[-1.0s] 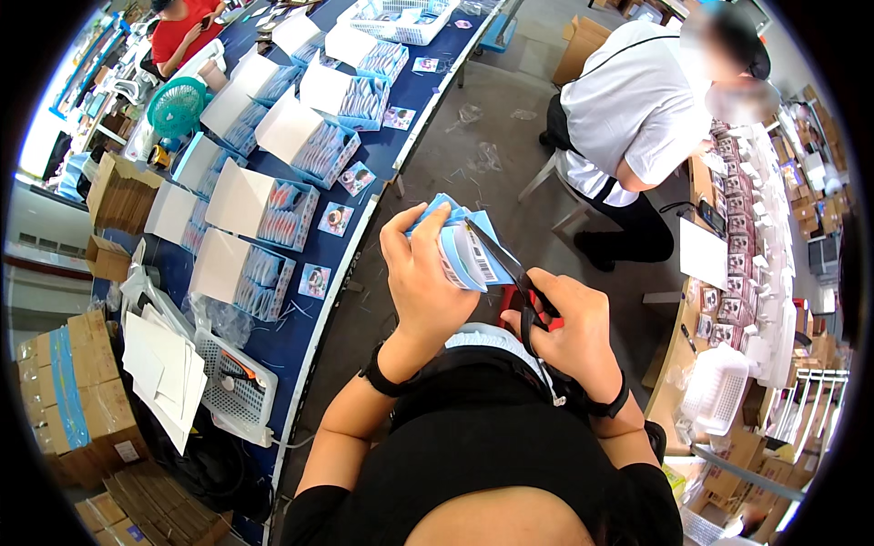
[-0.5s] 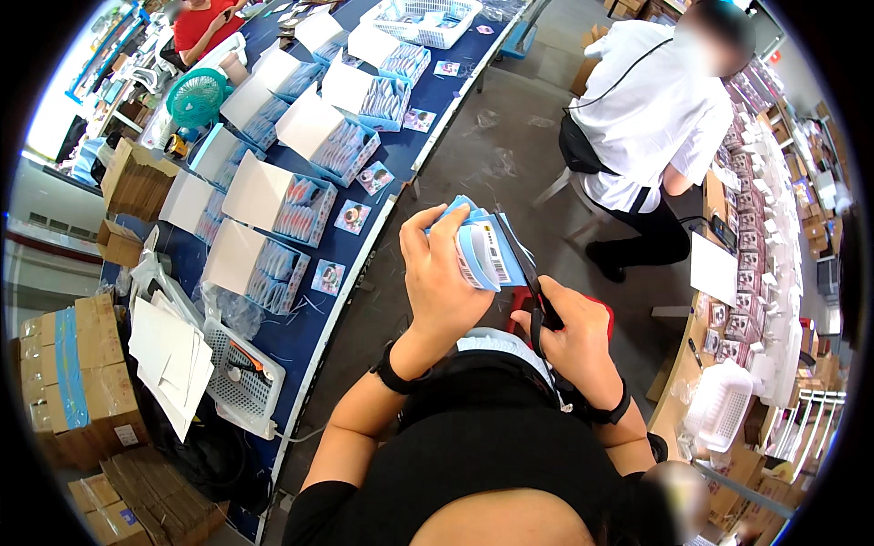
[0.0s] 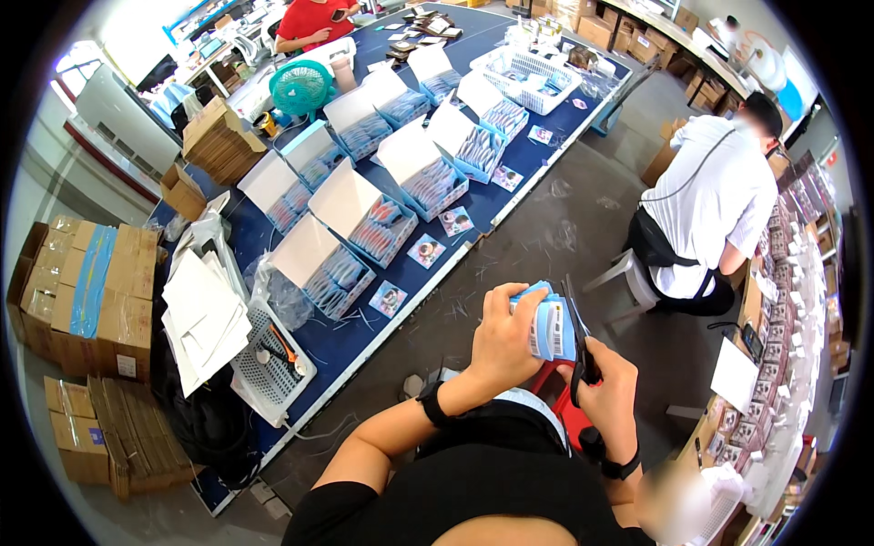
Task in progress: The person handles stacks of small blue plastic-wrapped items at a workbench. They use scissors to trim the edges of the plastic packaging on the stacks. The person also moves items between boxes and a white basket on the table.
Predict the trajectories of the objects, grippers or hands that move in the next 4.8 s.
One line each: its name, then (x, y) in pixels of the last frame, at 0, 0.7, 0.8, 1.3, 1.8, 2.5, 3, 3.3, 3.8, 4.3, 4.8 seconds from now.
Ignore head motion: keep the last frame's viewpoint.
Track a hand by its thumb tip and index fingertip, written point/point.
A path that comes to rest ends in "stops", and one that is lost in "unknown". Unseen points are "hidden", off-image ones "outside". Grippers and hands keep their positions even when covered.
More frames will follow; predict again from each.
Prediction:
black scissors: (580, 341) (582, 334) (575, 335) (412, 339) (338, 325) (330, 333) (324, 340) stops
stack of blue packets: (548, 325) (485, 295) (453, 296) (246, 394) (228, 396) (225, 377) (246, 386) (252, 403) (239, 405) (202, 385) (236, 394)
single blue packet with purple contents: hidden hidden hidden hidden hidden hidden hidden hidden hidden (206, 390) (246, 405)
left hand: (543, 338)/(542, 290) (501, 326)/(475, 267) (473, 332)/(441, 267) (279, 400)/(235, 370) (255, 413)/(217, 375) (240, 404)/(230, 349) (278, 412)/(276, 357) (278, 419)/(279, 365) (253, 418)/(258, 362) (203, 417)/(220, 348) (230, 426)/(259, 368)
right hand: (561, 369)/(585, 341) (563, 362)/(593, 339) (560, 357)/(587, 339) (432, 353)/(428, 336) (348, 344)/(349, 336) (329, 353)/(328, 349) (241, 407)/(209, 370) (243, 423)/(220, 392) (233, 434)/(205, 397) (234, 400)/(203, 387) (269, 411)/(246, 399)

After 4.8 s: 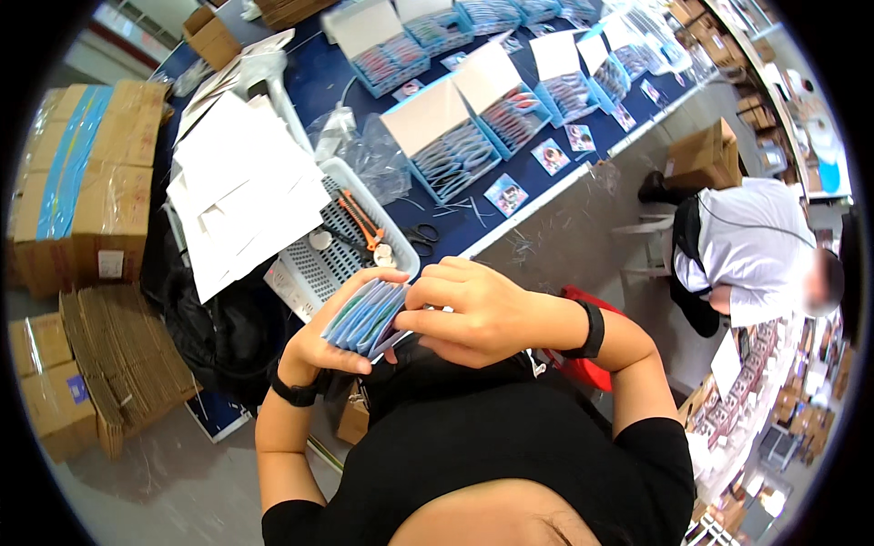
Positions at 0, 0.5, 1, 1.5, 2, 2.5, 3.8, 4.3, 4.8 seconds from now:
stack of blue packets: (369, 317) (419, 301) (433, 298) (528, 237) (628, 170) (628, 174) (638, 147) (635, 186) (632, 183)
single blue packet with purple contents: (392, 334) (449, 318) (462, 309) (554, 250) (653, 173) (649, 176) hidden hidden hidden
left hand: (371, 377)/(399, 272) (425, 357)/(454, 260) (436, 337)/(474, 258) (536, 266)/(548, 208) (644, 187)/(630, 151) (641, 193)/(628, 159) (665, 176)/(628, 118) (656, 210)/(637, 157) (652, 208)/(636, 156)
right hand: (430, 342)/(407, 328) (475, 326)/(475, 317) (487, 326)/(480, 316) (587, 250)/(584, 242) (665, 163)/(665, 151) (664, 182)/(659, 169) (632, 104)/(630, 97) (663, 194)/(653, 191) (661, 192)/(650, 192)

